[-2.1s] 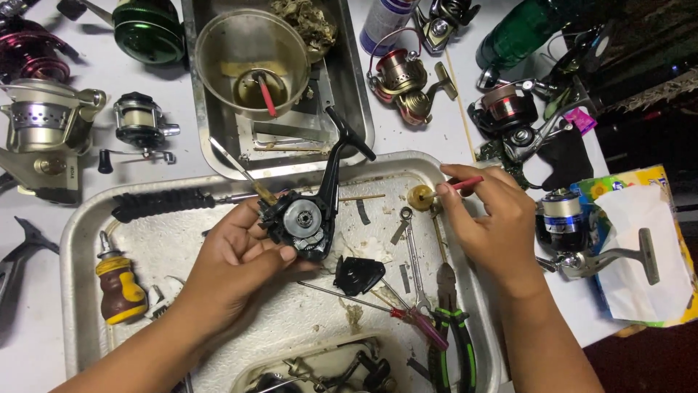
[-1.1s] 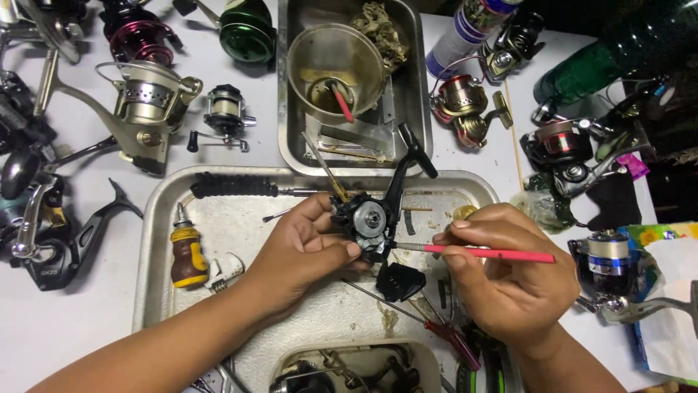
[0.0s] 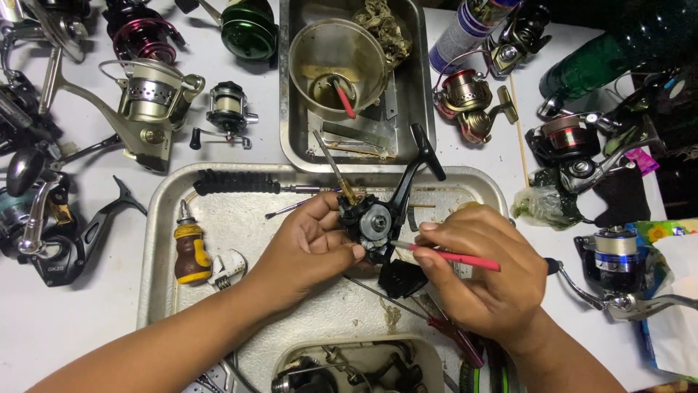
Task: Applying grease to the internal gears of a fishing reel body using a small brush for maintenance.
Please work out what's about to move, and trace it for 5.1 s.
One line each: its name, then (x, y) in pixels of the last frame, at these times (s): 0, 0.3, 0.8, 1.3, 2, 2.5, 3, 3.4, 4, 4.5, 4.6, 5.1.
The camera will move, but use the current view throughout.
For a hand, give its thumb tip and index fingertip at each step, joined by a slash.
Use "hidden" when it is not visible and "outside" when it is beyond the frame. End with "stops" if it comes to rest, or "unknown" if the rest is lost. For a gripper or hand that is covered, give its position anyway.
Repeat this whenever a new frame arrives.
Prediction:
black open fishing reel body: (380, 219) (378, 220) (391, 247) (394, 281) (395, 281) (395, 283) (396, 278) (392, 253) (389, 242) (391, 245) stops
small red-handled brush: (445, 255) (448, 257) (553, 221) (409, 181) (398, 178) (394, 180) (392, 181) (593, 229) (476, 285) (453, 285) (459, 285) (451, 285)
left hand: (362, 254)/(352, 218) (359, 255)/(354, 216) (363, 273)/(384, 234) (366, 285)/(390, 262) (365, 285)/(397, 259) (367, 286)/(389, 274) (364, 284)/(396, 258) (363, 268)/(385, 240) (367, 259)/(378, 228) (368, 264)/(376, 231) stops
right hand: (419, 248)/(428, 232) (418, 252)/(428, 237) (522, 208)/(522, 196) (429, 222)/(391, 227) (430, 219)/(394, 226) (424, 216)/(380, 224) (414, 214)/(399, 225) (561, 206)/(566, 188) (451, 288)/(457, 266) (424, 286)/(435, 265) (430, 284)/(444, 266) (421, 286)/(434, 266)

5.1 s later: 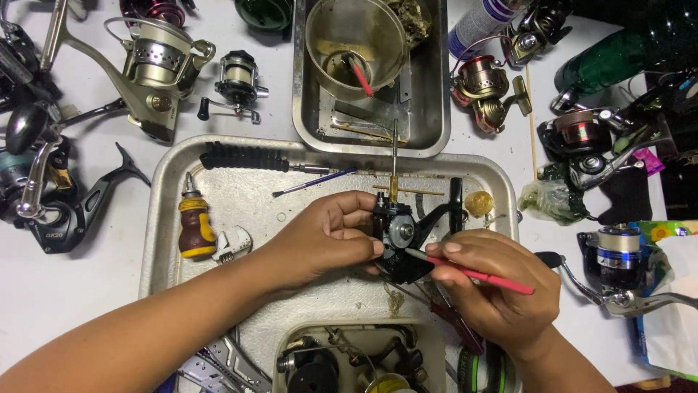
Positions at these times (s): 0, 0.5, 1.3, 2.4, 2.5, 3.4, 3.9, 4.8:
black open fishing reel body: (405, 233) (404, 233) (403, 234) (397, 254) stops
small red-handled brush: (467, 271) (460, 281) (572, 252) (468, 193) stops
left hand: (381, 250)/(388, 211) (381, 251)/(387, 212) (376, 243)/(395, 207) (365, 244)/(407, 236) (363, 243)/(409, 234) (367, 247)/(410, 237) (366, 236)/(405, 241) (367, 245)/(409, 239)
right hand: (436, 270)/(450, 251) (428, 278)/(439, 257) (531, 242)/(542, 223) (419, 205)/(419, 202) (420, 207)/(412, 196) (423, 210)/(417, 200) (416, 217)/(406, 188) (420, 206)/(415, 203)

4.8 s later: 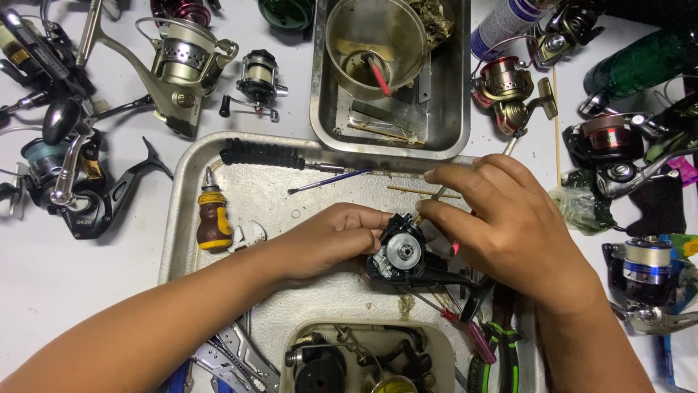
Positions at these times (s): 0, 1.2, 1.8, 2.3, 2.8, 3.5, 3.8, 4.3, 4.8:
black open fishing reel body: (408, 255) (394, 216) (393, 211) (399, 212) (407, 214) stops
small red-handled brush: (484, 193) (598, 214) (566, 213) (620, 222) (515, 270) (476, 273) (481, 271) (477, 272) (629, 281)
left hand: (379, 243)/(422, 240) (355, 213)/(391, 201) (358, 211)/(395, 203) (374, 215)/(403, 203) (382, 219)/(402, 197) (382, 222)/(402, 186) (382, 227)/(389, 180) stops
right hand: (435, 206)/(430, 203) (579, 214)/(572, 205) (548, 213)/(548, 201) (644, 215)/(641, 213) (509, 271)/(532, 264) (463, 271)/(481, 264) (469, 269)/(486, 261) (465, 269)/(481, 262) (629, 294)/(660, 280)

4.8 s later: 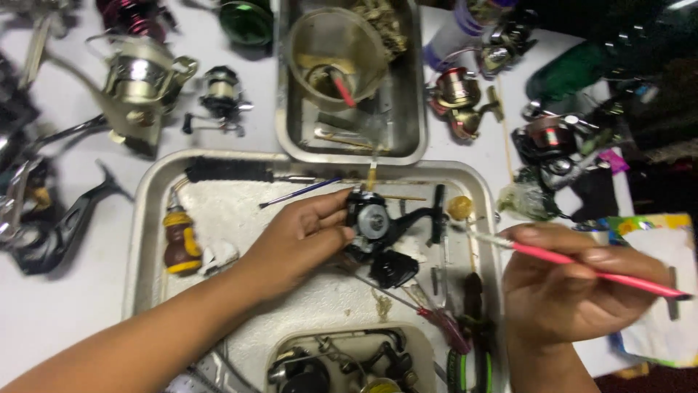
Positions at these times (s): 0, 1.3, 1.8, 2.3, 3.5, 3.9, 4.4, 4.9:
black open fishing reel body: (378, 223) (366, 200) (376, 206) (407, 218) (405, 248) stops
small red-handled brush: (573, 263) (473, 254) (478, 263) (484, 275) hidden hidden hidden hidden
left hand: (353, 234)/(359, 188) (345, 223)/(357, 180) (359, 246)/(359, 158) (359, 252)/(327, 133) (366, 245)/(359, 239) (364, 250)/(359, 236) (363, 246)/(352, 243) (364, 251)/(355, 242)
right hand: (574, 275)/(598, 260) (484, 268)/(461, 253) (442, 198)/(415, 176) (424, 178)/(411, 188) (401, 198)/(386, 197) (402, 197)/(387, 197) (399, 198)/(387, 201) (398, 200)/(385, 204)

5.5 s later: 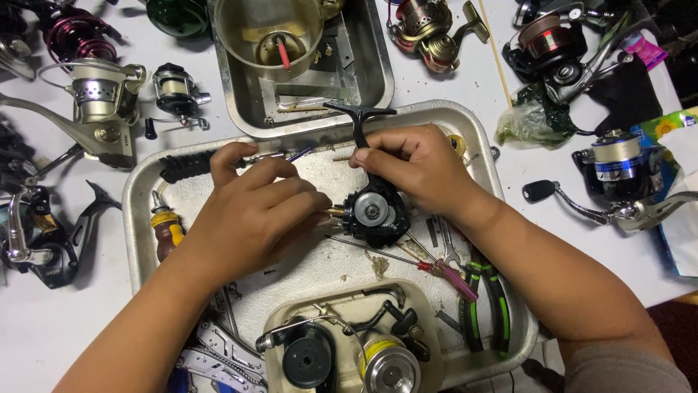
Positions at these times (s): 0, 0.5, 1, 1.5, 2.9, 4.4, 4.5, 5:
left hand: (330, 212)/(320, 204) (331, 217)/(323, 200) (327, 208)/(317, 203) (328, 215)/(326, 203) (318, 203)/(315, 204) (326, 210)/(320, 199) (313, 202)/(308, 207) (323, 210)/(315, 205)
right hand: (358, 155)/(349, 162) (357, 155)/(350, 162) (359, 157)/(352, 163) (355, 159)/(349, 164) (356, 159)/(359, 174) (358, 155)/(352, 165) stops

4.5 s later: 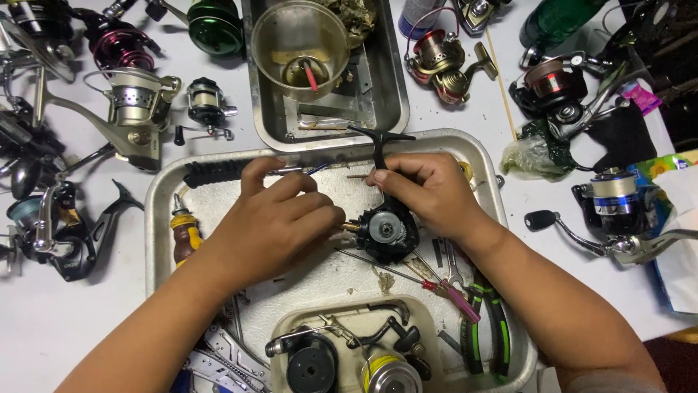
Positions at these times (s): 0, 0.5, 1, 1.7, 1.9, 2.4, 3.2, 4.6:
black open fishing reel body: (386, 224) (387, 223) (387, 222) (388, 222) (388, 222) (387, 220) (393, 172) (294, 133)
black plastic reel side cover: hidden hidden hidden hidden hidden hidden (387, 249) (395, 232)
left hand: (331, 215)/(326, 219) (340, 223)/(333, 218) (344, 226)/(341, 213) (341, 227)/(336, 213) (337, 224)/(331, 219) (343, 227)/(338, 212) (280, 211)/(269, 201) (253, 160)/(276, 146)
right hand: (376, 175)/(367, 180) (378, 173)/(368, 178) (380, 172)/(368, 175) (381, 170)/(370, 173) (381, 171)/(369, 177) (381, 170)/(370, 173) (412, 114)/(394, 114) (437, 227)/(428, 209)

